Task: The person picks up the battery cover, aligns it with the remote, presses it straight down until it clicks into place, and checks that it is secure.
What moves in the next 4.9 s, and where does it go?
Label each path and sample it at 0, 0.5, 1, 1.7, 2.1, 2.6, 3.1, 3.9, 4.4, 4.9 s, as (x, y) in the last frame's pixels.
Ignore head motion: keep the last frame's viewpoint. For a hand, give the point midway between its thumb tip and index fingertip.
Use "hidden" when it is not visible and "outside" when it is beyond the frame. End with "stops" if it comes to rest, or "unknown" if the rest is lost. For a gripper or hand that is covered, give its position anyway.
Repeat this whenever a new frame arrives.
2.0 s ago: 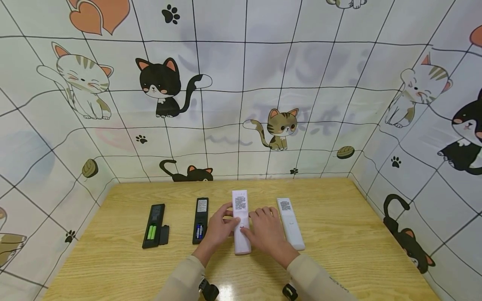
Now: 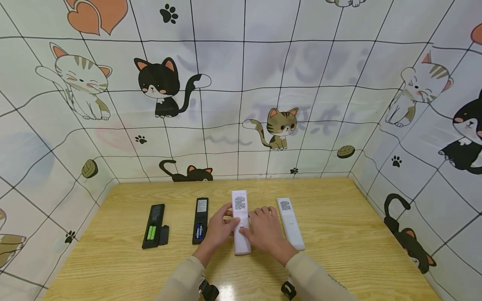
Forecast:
pinkish-white remote control: (241, 222) (245, 221) (260, 221) (268, 221) (268, 222) (268, 222) (268, 224) (259, 221) stops
left hand: (239, 210) (245, 210) (259, 210) (266, 213) (265, 215) (264, 216) (262, 216) (244, 206) (223, 207) (198, 209)
right hand: (248, 223) (254, 221) (276, 215) (284, 218) (283, 219) (283, 220) (282, 221) (270, 223) (254, 227) (231, 232)

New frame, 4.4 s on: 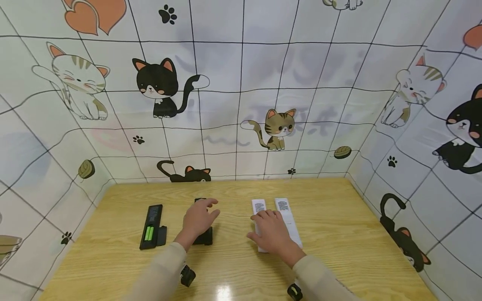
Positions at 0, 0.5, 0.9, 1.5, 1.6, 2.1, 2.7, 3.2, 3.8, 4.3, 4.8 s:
black remote with white label and blue batteries: (199, 240) (199, 240) (199, 240) (199, 240) (199, 240) (195, 217) (194, 216) (195, 216) (192, 213) (204, 215) (229, 216)
narrow black battery cover: (209, 237) (209, 237) (209, 237) (209, 237) (209, 237) (208, 234) (208, 235) (210, 236) (211, 237) (224, 235) (247, 232)
left hand: (222, 207) (196, 210) (193, 212) (193, 212) (194, 212) (197, 213) (199, 214) (199, 212) (195, 205) (207, 206) (229, 208)
right hand: (252, 227) (230, 232) (219, 232) (211, 230) (211, 230) (211, 231) (210, 234) (211, 232) (211, 230) (223, 227) (247, 224)

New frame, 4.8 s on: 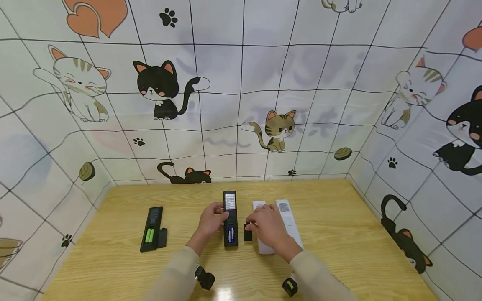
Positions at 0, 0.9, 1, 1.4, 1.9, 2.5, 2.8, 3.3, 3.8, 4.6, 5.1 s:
narrow black battery cover: (248, 233) (253, 236) (253, 236) (243, 237) stops

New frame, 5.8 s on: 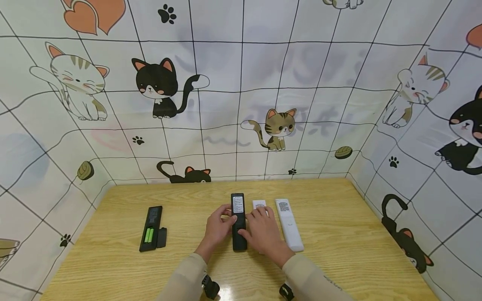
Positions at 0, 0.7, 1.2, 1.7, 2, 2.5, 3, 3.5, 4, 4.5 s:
right hand: (246, 224) (246, 225) (245, 226) (246, 226) (245, 226) (245, 226) (252, 228) (255, 229) stops

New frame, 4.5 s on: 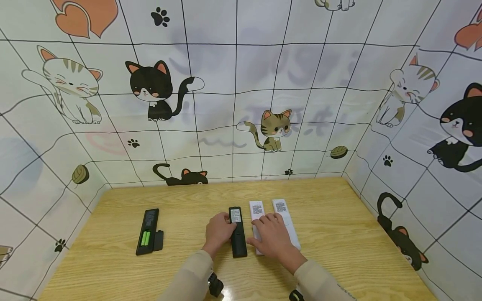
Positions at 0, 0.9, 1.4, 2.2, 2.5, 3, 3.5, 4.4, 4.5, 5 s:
black remote with white label and blue batteries: (237, 232) (226, 229) stops
black remote with green batteries: (148, 232) (148, 232) (148, 232) (148, 232) (148, 232) (134, 227) (133, 225) (134, 224) stops
left hand: (235, 220) (208, 219) (180, 220) (145, 222) (141, 221) (145, 220) (147, 220) (148, 221) (149, 220) (150, 212)
right hand: (253, 232) (238, 232) (220, 235) (193, 239) (178, 242) (164, 238) (161, 238) (159, 239) (158, 237) (164, 232)

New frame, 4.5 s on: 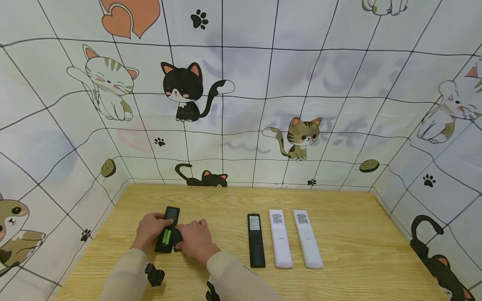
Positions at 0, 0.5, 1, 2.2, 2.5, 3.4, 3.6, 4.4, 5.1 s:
black remote with green batteries: (168, 229) (171, 227) (181, 232) (242, 238) stops
wide black battery cover: (178, 239) (184, 239) (197, 237) (251, 239) (252, 242) (237, 247) stops
left hand: (169, 219) (171, 212) (180, 211) (232, 217) (235, 220) stops
right hand: (178, 237) (184, 233) (195, 231) (250, 232) (251, 235) (237, 236) stops

